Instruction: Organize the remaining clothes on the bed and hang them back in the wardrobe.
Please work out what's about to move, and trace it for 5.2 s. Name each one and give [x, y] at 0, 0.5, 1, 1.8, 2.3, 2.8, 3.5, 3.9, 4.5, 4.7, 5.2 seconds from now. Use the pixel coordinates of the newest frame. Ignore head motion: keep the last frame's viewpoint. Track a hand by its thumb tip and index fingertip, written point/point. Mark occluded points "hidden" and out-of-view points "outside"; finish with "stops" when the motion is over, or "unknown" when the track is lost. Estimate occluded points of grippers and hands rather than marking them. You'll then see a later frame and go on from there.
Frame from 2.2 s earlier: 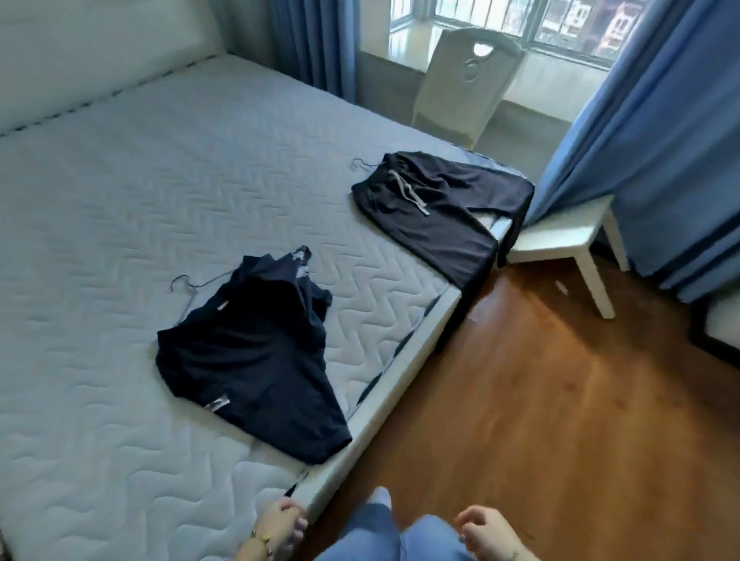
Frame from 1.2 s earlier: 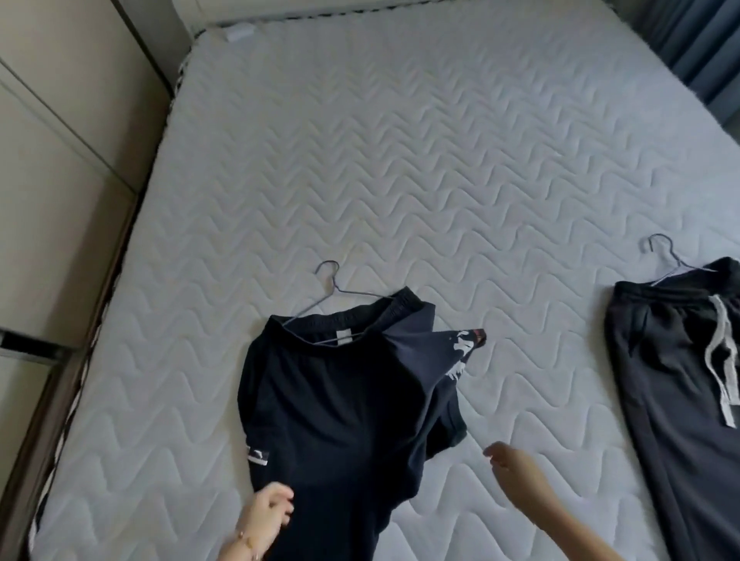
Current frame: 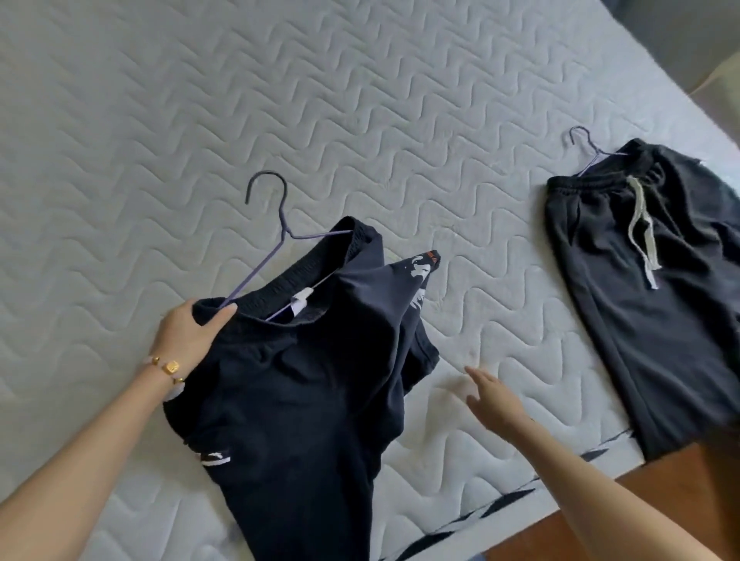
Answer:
navy shorts on purple hanger: [306, 399] [343, 348] outside outside outside outside [668, 272] [709, 267] outside outside hidden
black drawstring pants on purple hanger: [659, 283] [659, 283] [659, 283] [659, 283] [659, 283] [659, 283] [605, 283] [613, 285] [723, 231] outside outside
left hand: [233, 303]/[221, 310] [238, 287]/[219, 348] unknown
right hand: [470, 395]/[467, 365] [578, 546]/[559, 515] outside outside outside outside [646, 163]/[639, 153] [663, 163]/[671, 165] outside outside unknown

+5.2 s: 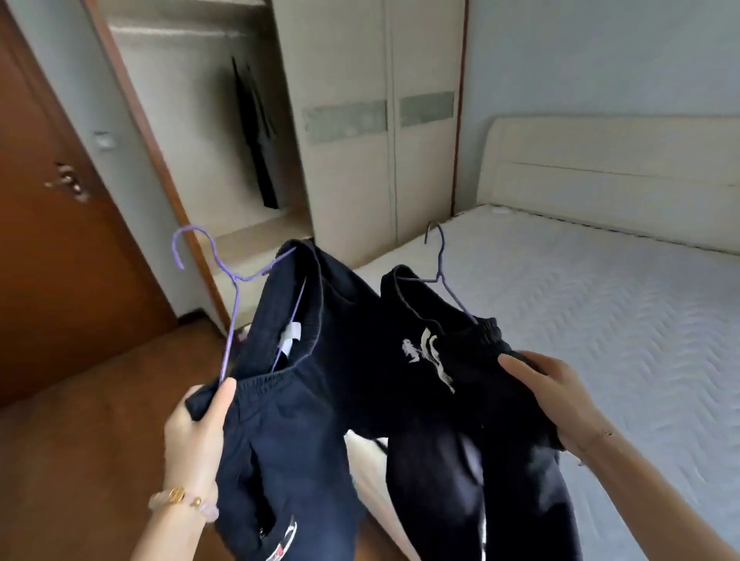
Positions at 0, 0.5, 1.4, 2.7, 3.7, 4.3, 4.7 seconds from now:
navy shorts on purple hanger: [289, 411] [21, 528] [61, 309] [192, 137] [186, 95] [177, 92] [170, 89]
black drawstring pants on purple hanger: [468, 422] [256, 445] [187, 308] [236, 153] [216, 94] [205, 92] [202, 94]
left hand: [230, 378]/[233, 392] outside [38, 287]/[38, 288] [186, 124]/[187, 123] [182, 83]/[183, 84] [175, 80]/[173, 83] [162, 65]/[161, 68]
right hand: [495, 359]/[487, 373] [234, 391]/[225, 404] [166, 253]/[155, 258] [208, 127]/[216, 131] [216, 67]/[215, 72] [204, 67]/[208, 72] [204, 69]/[205, 75]

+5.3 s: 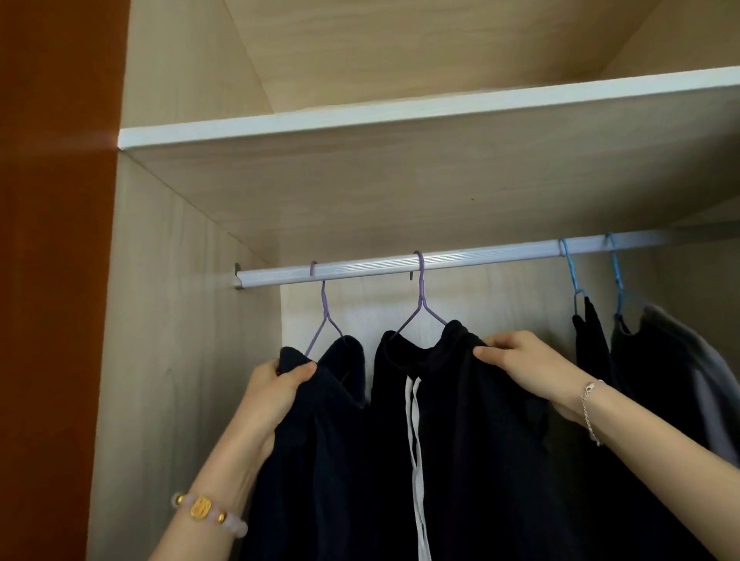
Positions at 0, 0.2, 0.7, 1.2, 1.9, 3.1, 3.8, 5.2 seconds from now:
black T-shirt on blue hanger: [601, 451] [601, 451] [601, 451] [601, 451] [601, 451] [505, 445] [630, 464] [587, 469]
gray shirt on blue hanger: [682, 399] [682, 399] [682, 399] [682, 399] [682, 399] [682, 399] [731, 450] [678, 453]
navy shorts on purple hanger: [318, 463] [310, 470] [284, 506] [268, 492] [287, 486] [271, 455] stops
black drawstring pants on purple hanger: [457, 451] [455, 462] [420, 492] [377, 477] [414, 472] [407, 448] [434, 426] [434, 426]
left hand: [317, 367]/[318, 372] [294, 366]/[295, 373] [289, 353]/[278, 376] [255, 360]/[250, 376] [264, 374]/[246, 364] [406, 364]/[403, 333] [611, 321]/[516, 299] [532, 358]/[511, 321]
right hand: [472, 348]/[467, 364] [476, 351]/[474, 369] [423, 365]/[419, 388] [384, 371]/[385, 394] [431, 360]/[431, 380] [515, 375]/[490, 368] [670, 336]/[665, 321] [665, 350]/[618, 335]

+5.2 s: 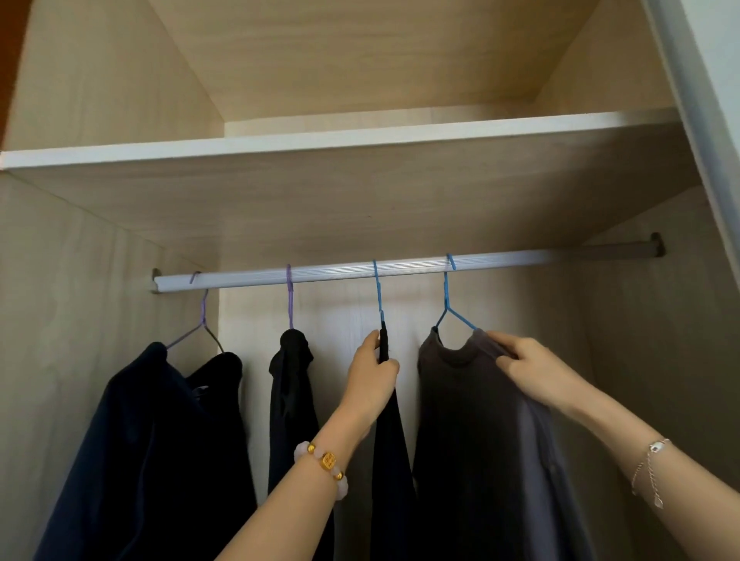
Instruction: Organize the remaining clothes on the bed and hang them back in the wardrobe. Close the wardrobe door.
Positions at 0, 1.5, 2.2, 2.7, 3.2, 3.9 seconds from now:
black T-shirt on blue hanger: [393, 463] [486, 521] [486, 521] hidden hidden hidden
gray shirt on blue hanger: [491, 451] outside outside hidden hidden hidden
white sliding wardrobe door: [711, 93] outside outside outside outside outside
left hand: [390, 365]/[384, 331] outside unknown
right hand: [500, 360]/[467, 346] outside outside/[710, 538] outside/[495, 542] outside outside

